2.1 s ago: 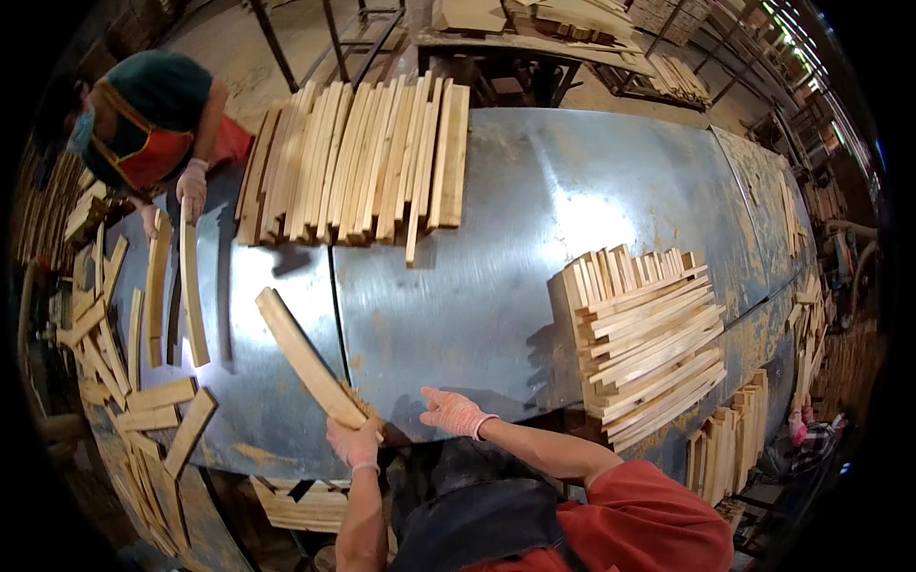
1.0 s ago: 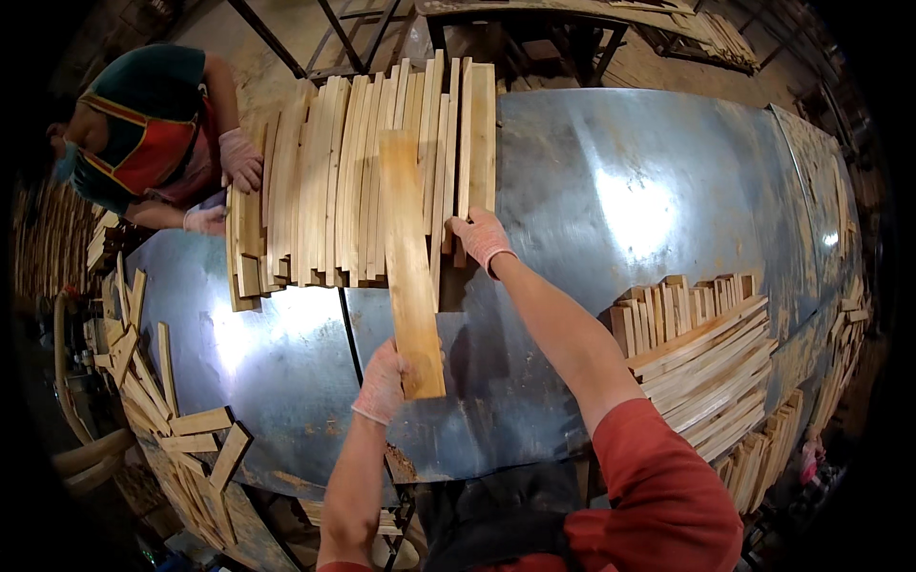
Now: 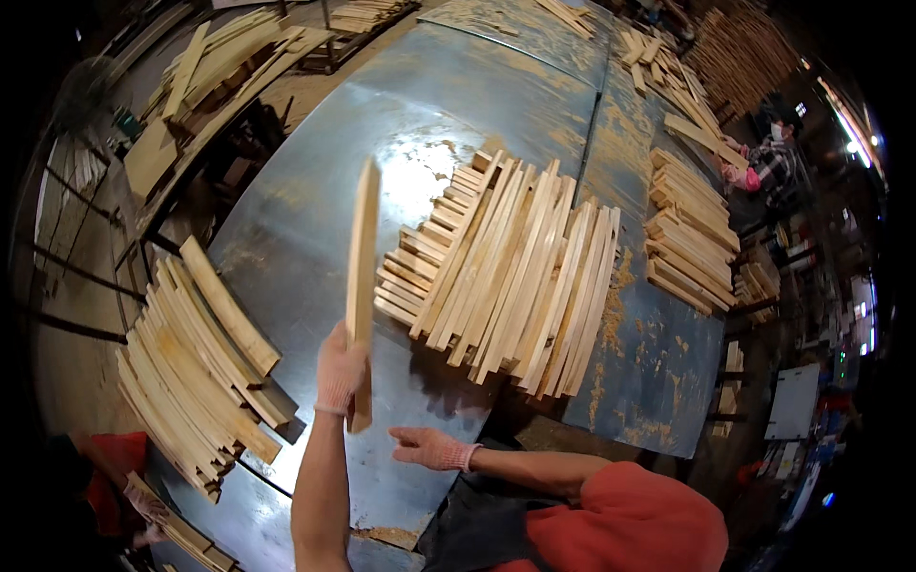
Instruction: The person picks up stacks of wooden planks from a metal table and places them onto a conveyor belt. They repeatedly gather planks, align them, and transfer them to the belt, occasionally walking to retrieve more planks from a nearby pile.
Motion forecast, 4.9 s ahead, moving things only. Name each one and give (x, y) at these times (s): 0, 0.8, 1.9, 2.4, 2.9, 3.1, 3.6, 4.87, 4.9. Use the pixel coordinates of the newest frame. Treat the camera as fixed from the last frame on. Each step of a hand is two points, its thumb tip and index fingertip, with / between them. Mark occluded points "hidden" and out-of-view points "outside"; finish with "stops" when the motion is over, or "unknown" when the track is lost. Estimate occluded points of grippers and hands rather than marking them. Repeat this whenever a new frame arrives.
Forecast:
orange-tinted curved plank: (215, 393) (215, 393) (215, 393) (231, 362) (305, 408) (371, 442) (419, 465) (496, 567) outside
pale curved plank: (362, 293) (435, 246) hidden hidden hidden hidden hidden hidden hidden
large bundle of curved planks: (197, 365) (197, 365) (191, 376) (213, 366) (269, 404) (323, 434) (368, 454) outside outside
left hand: (361, 340)/(362, 320) (382, 336)/(376, 325) (218, 460)/(217, 462) (224, 422)/(221, 434) (303, 469)/(293, 474) (355, 503)/(345, 502) (368, 509)/(340, 511) outside outside
right hand: (395, 454)/(392, 428) (407, 421)/(407, 411) (251, 355)/(257, 344) (232, 315)/(250, 304) (315, 351)/(328, 338) (387, 378)/(397, 366) (417, 391)/(413, 365) (442, 524)/(423, 515) (444, 540)/(420, 531)

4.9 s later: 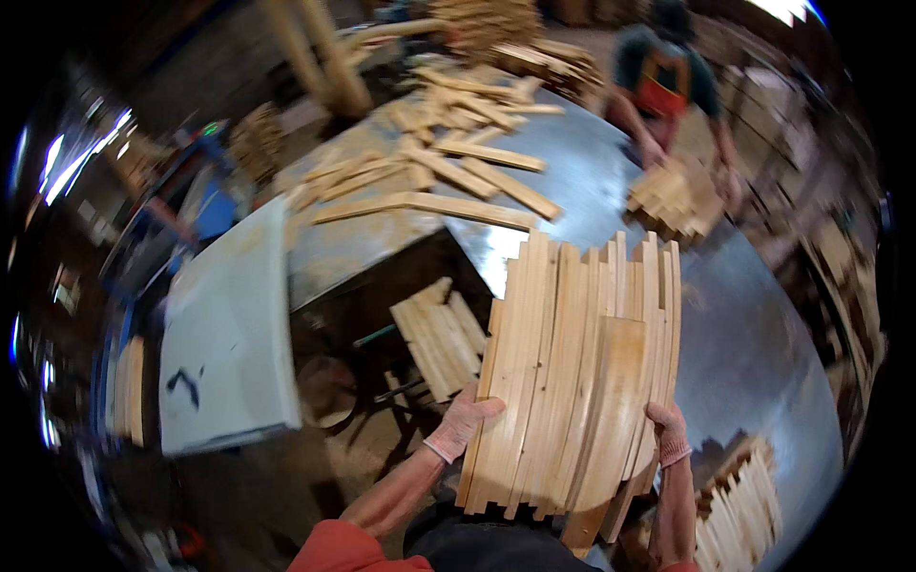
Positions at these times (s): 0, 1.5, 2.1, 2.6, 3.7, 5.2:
orange-tinted curved plank: (611, 432) (224, 393) (176, 402) (168, 405) (154, 402) (188, 362)
large bundle of curved planks: (575, 375) (246, 365) (204, 376) (195, 383) (176, 382) (194, 382)
left hand: (501, 403)/(507, 389) (176, 391)/(170, 391) (149, 391)/(141, 387) (145, 395)/(136, 388) (151, 402)/(143, 386) (114, 424)/(114, 421)
right hand: (654, 409)/(646, 392) (220, 354)/(219, 360) (165, 368)/(168, 368) (156, 380)/(172, 379) (169, 378)/(183, 375) (158, 375)/(169, 379)

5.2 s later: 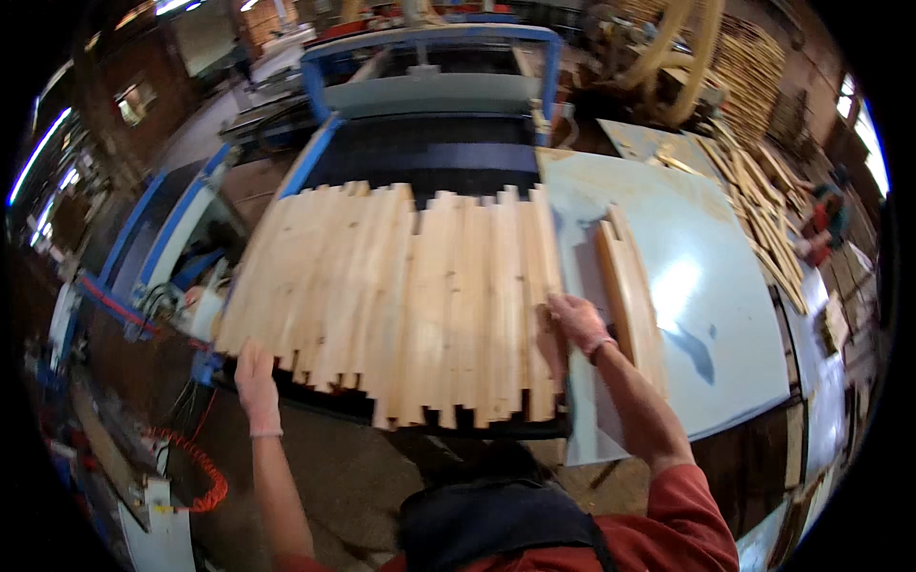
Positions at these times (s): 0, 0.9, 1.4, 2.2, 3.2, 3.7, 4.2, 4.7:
orange-tinted curved plank: (640, 293) (640, 293) (640, 293) (633, 310) (729, 384) outside outside outside
large bundle of curved planks: (472, 307) (486, 280) (486, 155) (486, 155) hidden hidden hidden hidden
left hand: (264, 348)/(255, 335) (204, 325)/(176, 315) (400, 421)/(428, 410) (563, 430)/(567, 422) (566, 471)/(576, 473) (540, 519)/(542, 516) (510, 510)/(503, 510) (515, 531)/(504, 529)
right hand: (555, 298)/(553, 308) (561, 299)/(564, 299) (569, 342)/(578, 327) (647, 367)/(646, 355) (676, 456)/(703, 443) outside outside outside

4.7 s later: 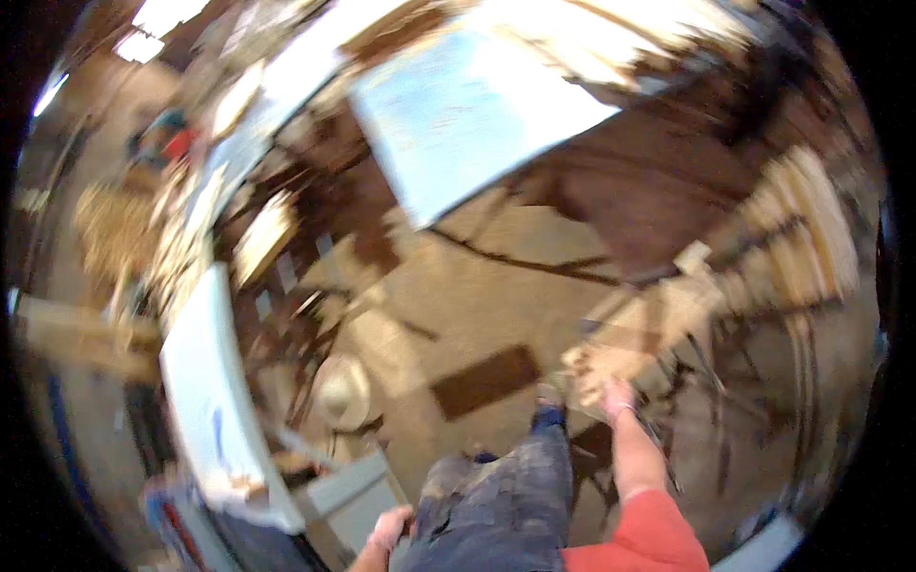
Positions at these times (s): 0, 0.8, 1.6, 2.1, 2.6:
left hand: (413, 514)/(413, 524) (434, 487)/(434, 491) (390, 293)/(388, 298) (445, 230)/(447, 239) (459, 194)/(463, 205)
right hand: (605, 377)/(604, 376) (552, 413)/(565, 417) (542, 288)/(546, 300) (597, 57)/(615, 46) (620, 44)/(630, 32)

